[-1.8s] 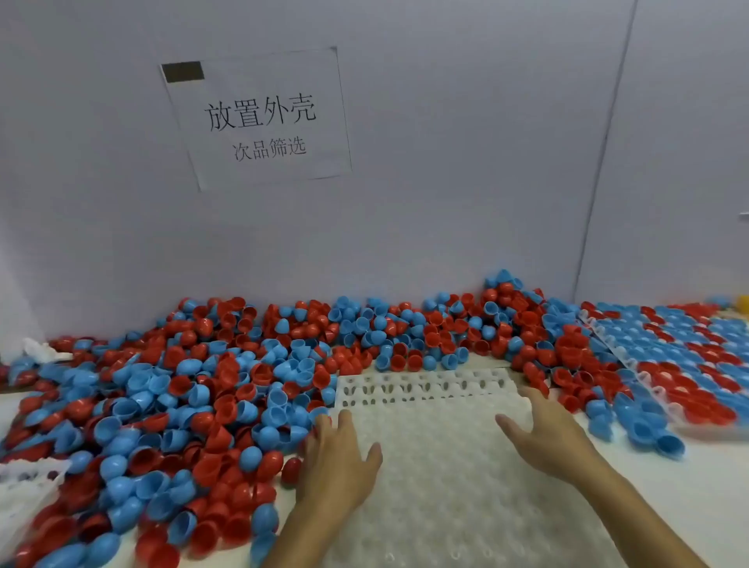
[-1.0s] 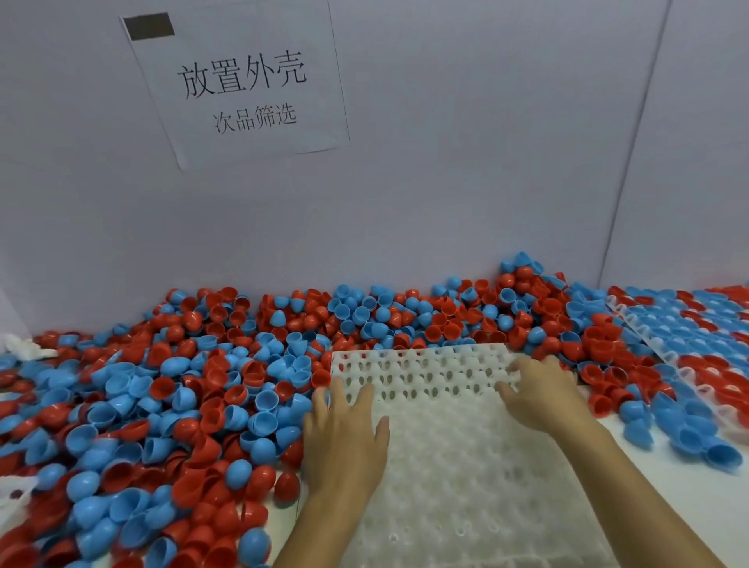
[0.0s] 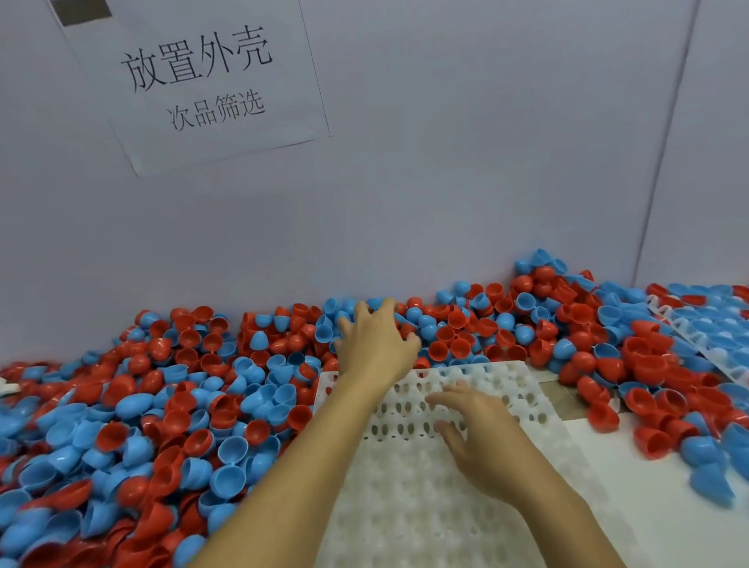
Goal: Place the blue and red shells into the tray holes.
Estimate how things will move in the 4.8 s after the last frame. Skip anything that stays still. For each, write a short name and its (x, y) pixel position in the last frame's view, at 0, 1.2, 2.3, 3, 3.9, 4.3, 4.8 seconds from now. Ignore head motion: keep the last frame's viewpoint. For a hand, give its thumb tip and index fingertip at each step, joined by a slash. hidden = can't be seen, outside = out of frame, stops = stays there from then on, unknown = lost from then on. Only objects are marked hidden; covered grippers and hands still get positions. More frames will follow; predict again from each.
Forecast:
handful of blue and red shells: (365, 316) (306, 288) (281, 431) (247, 436) (255, 433) (289, 429) (224, 454)
blue hinged shell: hidden hidden hidden hidden (277, 481) (311, 487) (332, 476)
left hand: (409, 333)/(393, 305) (325, 282)/(312, 286) (277, 389)/(308, 395) (223, 392)/(250, 392) (232, 394)/(258, 396) (279, 388)/(292, 388) (209, 410)/(224, 405)
right hand: (433, 415)/(419, 389) (447, 419)/(433, 386) (320, 452)/(317, 418) (354, 406)/(339, 409) (284, 469)/(251, 474) (305, 499)/(300, 474) (328, 477)/(330, 474)

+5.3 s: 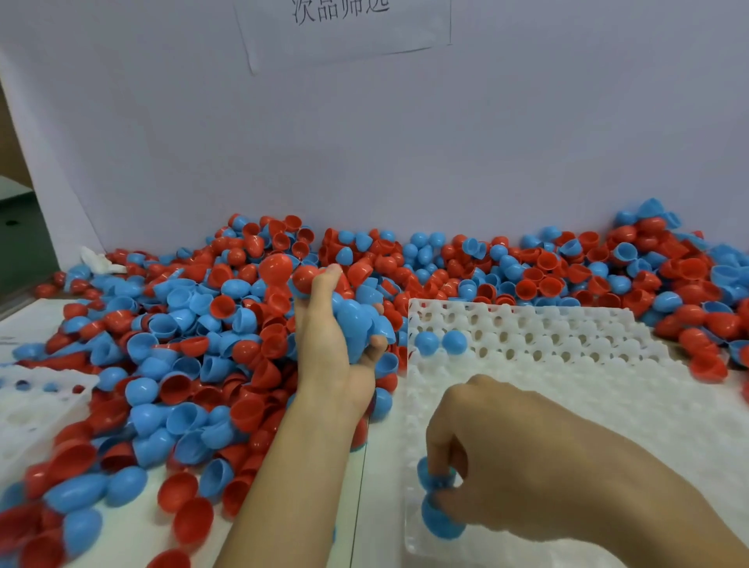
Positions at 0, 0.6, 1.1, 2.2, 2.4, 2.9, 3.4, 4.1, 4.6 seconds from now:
handful of blue and red shells: (349, 316) (360, 320) (364, 322) (384, 325) (392, 323) (377, 318) (382, 321) (405, 324) (387, 321)
blue hinged shell: (441, 342) (441, 342) (440, 343) (424, 326) (433, 330) (488, 482) (478, 515) (478, 505) (478, 505)
blue hinged shell: hidden hidden hidden hidden hidden hidden hidden (443, 345) (452, 325)
left hand: (340, 268)/(347, 281) (355, 271)/(357, 282) (357, 272)/(363, 285) (385, 278)/(386, 283) (396, 279)/(394, 283) (370, 268)/(368, 280) (379, 274)/(375, 283) (415, 275)/(444, 298) (391, 272)/(412, 287)
right hand: (427, 494)/(427, 469) (412, 503)/(420, 473) (451, 354)/(444, 324) (424, 332)/(426, 307) (426, 332)/(421, 309) (482, 481)/(488, 476) (473, 530)/(476, 500) (426, 366)/(430, 333) (468, 325)/(457, 338)

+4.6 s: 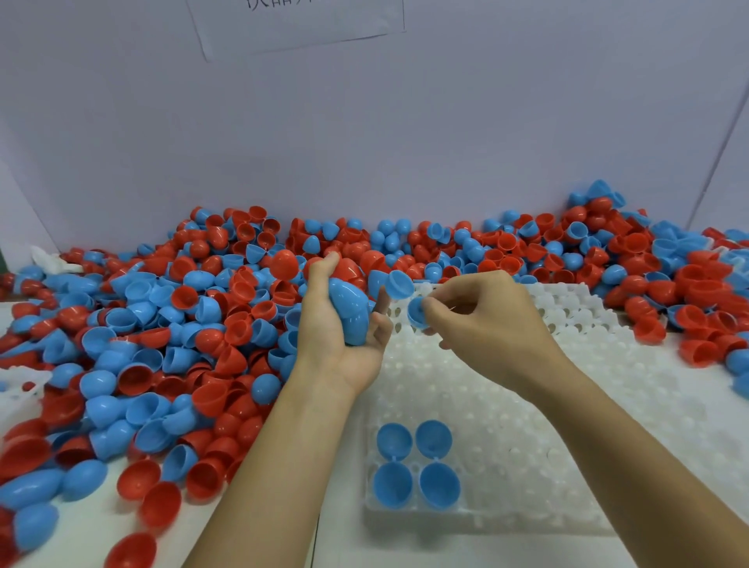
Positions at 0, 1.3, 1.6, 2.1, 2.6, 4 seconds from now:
handful of blue and red shells: (349, 300) (354, 300) (355, 301) (360, 300) (389, 306) (367, 303)
blue hinged shell: (410, 299) (481, 470) stops
blue hinged shell: (378, 285) (386, 288) (386, 289) (395, 290) (431, 303) (524, 479)
red hinged shell: hidden hidden hidden hidden (440, 282) (413, 275)
left hand: (349, 251)/(372, 266) (359, 253)/(373, 274) (360, 253)/(374, 274) (367, 251)/(386, 270) (412, 260)/(428, 271) (380, 255)/(398, 266)
right hand: (425, 298)/(415, 311) (467, 472)/(467, 447) (466, 478)/(471, 442) (462, 382)/(474, 397) (436, 291)/(429, 299) (508, 477)/(505, 457)

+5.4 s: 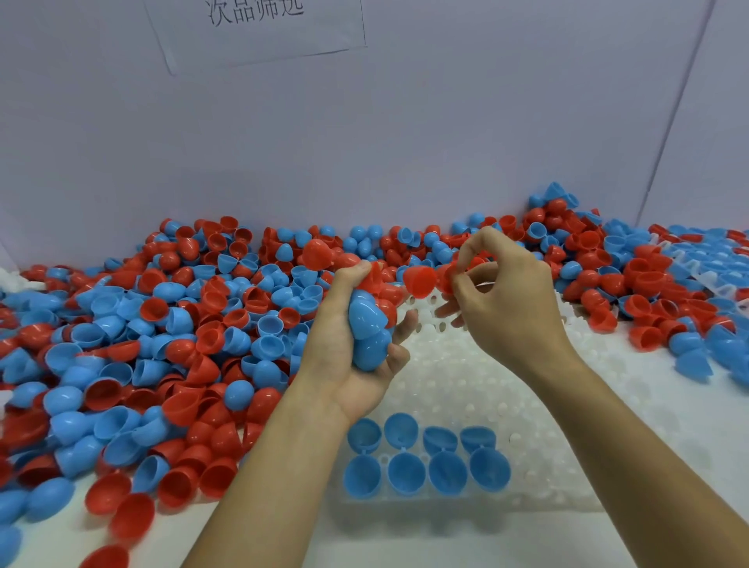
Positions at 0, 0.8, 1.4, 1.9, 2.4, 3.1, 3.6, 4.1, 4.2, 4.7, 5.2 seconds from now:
red hinged shell: (433, 280) (433, 298) (522, 452) stops
blue hinged shell: hidden hidden hidden (383, 325) (379, 296) (379, 294) (407, 318) (501, 297) (512, 312) (598, 397) (561, 438)
left hand: (386, 264)/(404, 278) (398, 268)/(409, 282) (384, 265)/(395, 281) (399, 271)/(405, 281) (376, 267)/(398, 281) (357, 268)/(375, 280) (370, 267)/(381, 279) (372, 271)/(376, 285) stops
right hand: (452, 268)/(457, 267) (428, 293)/(428, 289) (511, 460)/(506, 437) (422, 340)/(418, 320) (394, 284)/(382, 269) (395, 284)/(389, 289) (411, 313)/(387, 287) (492, 297)/(480, 286) (498, 314)/(492, 304) (558, 398)/(578, 390) (540, 442)/(544, 429)

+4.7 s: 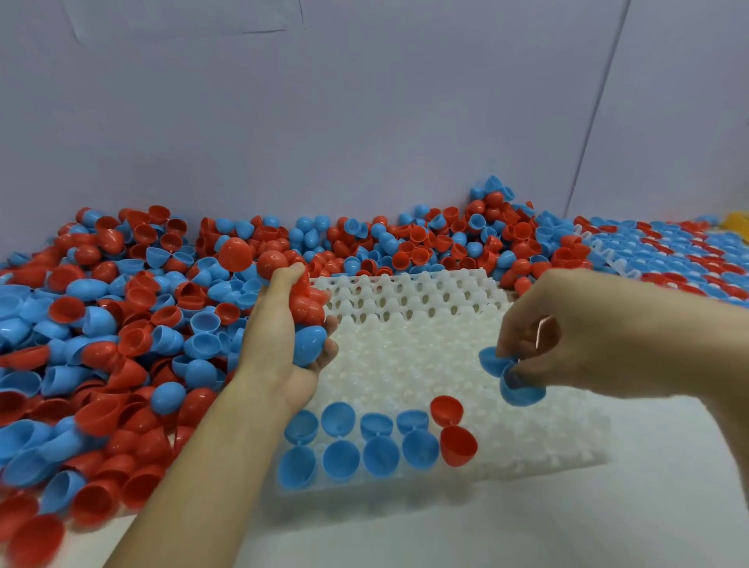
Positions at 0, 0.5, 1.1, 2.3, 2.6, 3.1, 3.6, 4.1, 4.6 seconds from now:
handful of blue and red shells: (307, 314) (309, 311) (313, 311) (308, 325) (313, 331) (325, 323) stops
blue hinged shell: (513, 377) (488, 417) (490, 432) stops
blue hinged shell: hidden hidden hidden (323, 310) (334, 320) (399, 308) (532, 428) stops
left hand: (309, 263)/(316, 277) (310, 261)/(319, 277) (314, 259)/(324, 275) (310, 276)/(323, 290) (326, 282)/(330, 286) (342, 279)/(337, 279) (331, 280)/(330, 283) stops
right hand: (483, 379)/(498, 372) (472, 422)/(475, 409) (478, 411)/(470, 393) (334, 303)/(344, 308) (336, 322)/(333, 304) (395, 312)/(382, 302) (510, 430)/(506, 414) (485, 419)/(479, 401) (444, 431)/(435, 407)

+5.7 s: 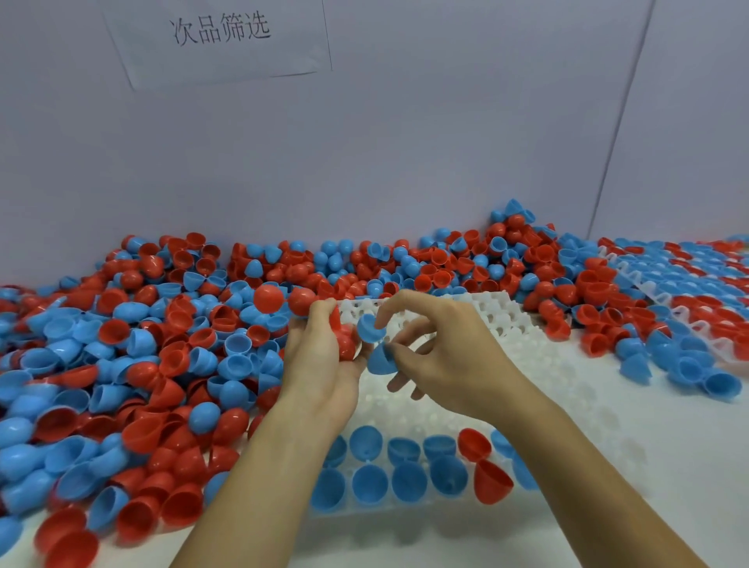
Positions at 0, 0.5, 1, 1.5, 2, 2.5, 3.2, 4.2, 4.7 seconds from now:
handful of blue and red shells: (339, 330) (345, 331) (348, 333) (352, 337) (372, 336) (379, 333) (370, 345) (360, 341) (359, 341)
blue hinged shell: (377, 345) (487, 323) (586, 430) (594, 449) stops
red hinged shell: hidden hidden hidden hidden (387, 323) (394, 312) (379, 321) (627, 397) (627, 450)
left hand: (336, 297)/(343, 289) (350, 297)/(346, 292) (354, 299)/(348, 294) (366, 300)/(361, 294) (394, 294)/(407, 298) (388, 281)/(410, 305) (363, 276)/(385, 296) (350, 279)/(369, 298) (356, 284)/(369, 299)
right hand: (388, 343)/(372, 329) (485, 319)/(475, 313) (571, 424)/(574, 423) (581, 439)/(551, 416) (381, 326)/(363, 284) (395, 306)/(392, 288) (391, 323)/(387, 332) (618, 392)/(604, 391) (611, 436)/(582, 414)

